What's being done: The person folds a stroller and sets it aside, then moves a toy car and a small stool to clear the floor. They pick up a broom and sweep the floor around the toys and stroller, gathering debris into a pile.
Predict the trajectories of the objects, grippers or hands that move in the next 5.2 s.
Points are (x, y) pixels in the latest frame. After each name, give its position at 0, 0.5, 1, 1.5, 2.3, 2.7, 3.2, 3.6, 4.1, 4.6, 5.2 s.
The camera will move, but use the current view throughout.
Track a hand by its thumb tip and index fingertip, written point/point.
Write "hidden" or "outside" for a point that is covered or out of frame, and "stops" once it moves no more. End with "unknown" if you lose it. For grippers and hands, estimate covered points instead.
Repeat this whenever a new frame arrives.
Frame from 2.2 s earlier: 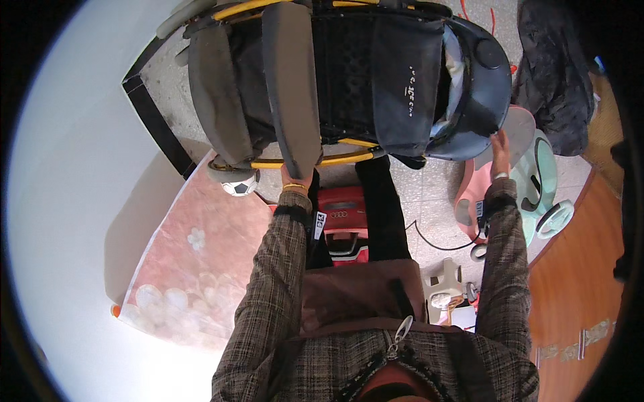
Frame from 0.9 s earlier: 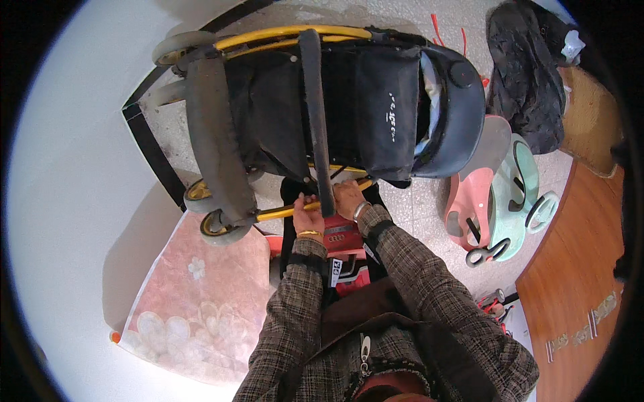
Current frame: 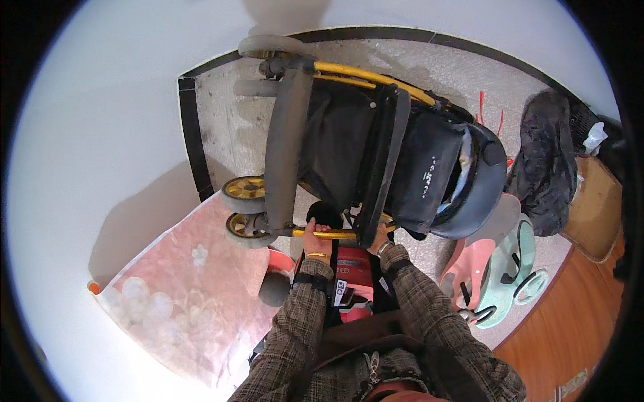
black and yellow stroller: (362, 151) (370, 154) (379, 156) (372, 159) (372, 157) (372, 153) (373, 153) (370, 151) (370, 154) (386, 154) (428, 167)
left hand: (311, 217)/(313, 227) (307, 216)/(310, 227) (302, 206)/(306, 217) (300, 217)/(303, 227) (300, 212)/(303, 222) (300, 211)/(304, 220) (301, 210)/(306, 218) (301, 210)/(305, 218) (293, 208)/(298, 218) (282, 200)/(288, 205) (296, 205)/(291, 191)
right hand: (358, 236)/(356, 226) (370, 233)/(366, 224) (434, 196)/(444, 188) (420, 206)/(424, 199) (422, 195)/(435, 192) (427, 200)/(432, 198) (437, 235)/(438, 232) (469, 215)/(474, 215) (462, 216)/(463, 218) (466, 225)/(465, 222) (514, 263)/(517, 250)

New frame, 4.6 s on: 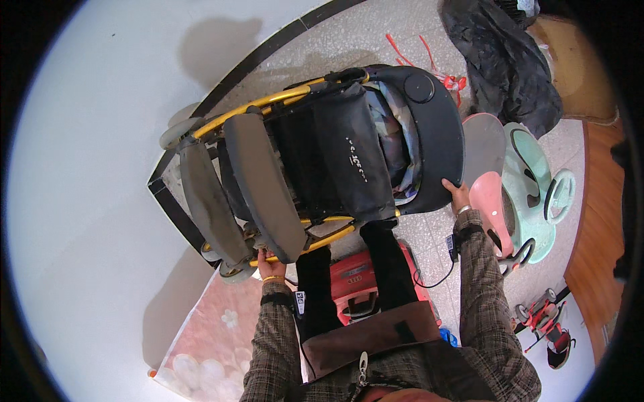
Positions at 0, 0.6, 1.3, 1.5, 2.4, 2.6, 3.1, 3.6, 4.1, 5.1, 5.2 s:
black and yellow stroller: (317, 161) (345, 153) (370, 179) (354, 177) (367, 193) (369, 176) outside (534, 317) (422, 186) (322, 165) (321, 165)
left hand: (259, 247)/(264, 250) (270, 246)/(261, 237) (257, 228)/(268, 215) (253, 232)/(267, 221) (328, 241)/(336, 233) (337, 244)/(349, 235) outside/(197, 356) unknown
right hand: (443, 178)/(445, 174) (496, 202)/(499, 180) (461, 349)/(499, 293) (445, 352)/(480, 298) outside outside/(356, 400) outside (501, 235)/(499, 230) (425, 233)/(419, 235) (351, 217)/(345, 222) (348, 217)/(343, 222)

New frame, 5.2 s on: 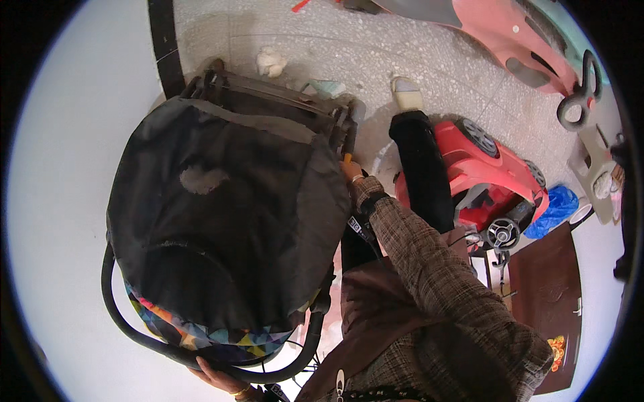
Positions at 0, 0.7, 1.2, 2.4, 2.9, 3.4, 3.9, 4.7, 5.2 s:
black and yellow stroller: (231, 216) (226, 217) (237, 217) (240, 204) (211, 277) (207, 286) (212, 280) (220, 284) (215, 281)
left hand: (197, 360)/(189, 353) (195, 361)/(187, 351) (202, 362)/(191, 354) (213, 348)/(191, 344) (216, 340)/(189, 337) (215, 332)/(184, 328) (209, 316)/(192, 313) (210, 307)/(197, 303) (207, 304)/(195, 299)
right hand: (330, 166)/(337, 167) (325, 164)/(330, 173) (340, 161)/(343, 169) (384, 162)/(386, 156) (208, 254)/(176, 228) (200, 258)/(159, 245) (198, 258)/(158, 248) (196, 279)/(156, 264) (202, 281)/(160, 269)

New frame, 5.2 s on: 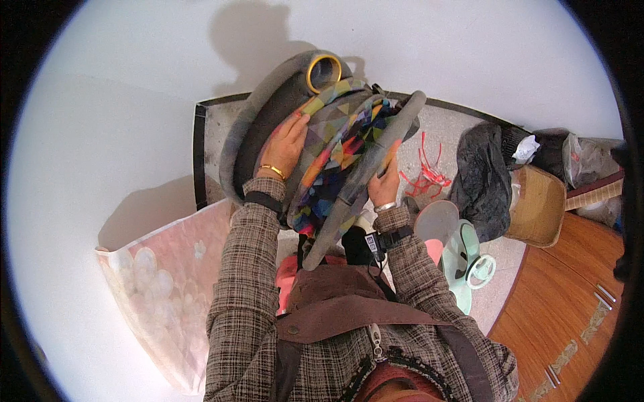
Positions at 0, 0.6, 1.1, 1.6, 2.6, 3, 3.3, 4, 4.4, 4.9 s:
black and yellow stroller: (327, 156) (321, 162) (333, 155) (329, 156) (331, 171) (333, 173) (339, 171) (344, 175) (344, 174) (310, 225)
left hand: (298, 139)/(306, 127) (301, 225)/(307, 212) (251, 282)/(247, 269) (248, 343)/(240, 336) (329, 386)/(322, 383) (331, 385)/(325, 383) (323, 388)/(318, 386) (336, 390)/(334, 387) (352, 394)/(349, 392) (347, 395)/(344, 394)
right hand: (371, 167)/(392, 146) (382, 148)/(385, 136) (381, 136)/(386, 128) (404, 174)/(402, 166) (367, 194)/(356, 175) (375, 184)/(366, 166) (379, 177)/(379, 160) (380, 171)/(374, 156) (380, 163)/(375, 150) (314, 253)/(312, 245)

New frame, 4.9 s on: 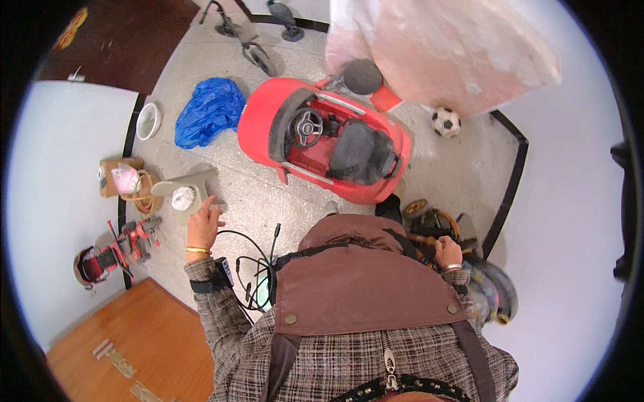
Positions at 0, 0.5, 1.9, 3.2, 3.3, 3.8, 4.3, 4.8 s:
small grey plastic stool with backrest: (187, 193) (187, 193) (187, 193) (187, 193) (187, 193) (187, 193) (187, 193) (171, 180)
left hand: (217, 209)/(215, 197) (242, 248)/(244, 237) (285, 281)/(282, 269) (231, 343)/(227, 336) (228, 345)/(224, 338) (175, 303)/(168, 298) (161, 231)/(156, 222) (174, 202)/(167, 187)
right hand: (438, 244)/(442, 242) (477, 178)/(480, 171) (453, 171)/(451, 164) (339, 177)/(337, 175) (329, 178)/(328, 176) (282, 165)/(285, 162) (263, 220)/(267, 218) (288, 193)/(293, 187)

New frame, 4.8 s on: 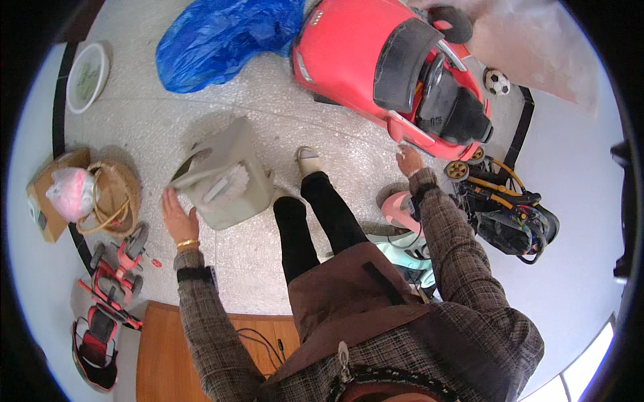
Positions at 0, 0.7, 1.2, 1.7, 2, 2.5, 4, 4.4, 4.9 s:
red ride-on toy car: (392, 78) (384, 75) (383, 78) (349, 101) (323, 119) (306, 122) (325, 113) stops
small grey plastic stool with backrest: (223, 176) (227, 172) (225, 176) (202, 189) (189, 208) (192, 242) (115, 338) hidden hidden
left hand: (192, 210)/(171, 187) (176, 202)/(171, 187) (176, 205)/(167, 193) (154, 234)/(143, 221) (154, 261)/(142, 251) (176, 298)/(165, 293) (66, 297)/(61, 285) unknown
right hand: (396, 155)/(398, 146) (379, 125)/(387, 114) (374, 133)/(378, 126) (325, 161)/(329, 149) (297, 184)/(306, 169) (295, 186)/(300, 172) (322, 154)/(326, 146) (274, 129)/(281, 127) (245, 29)/(256, 28)

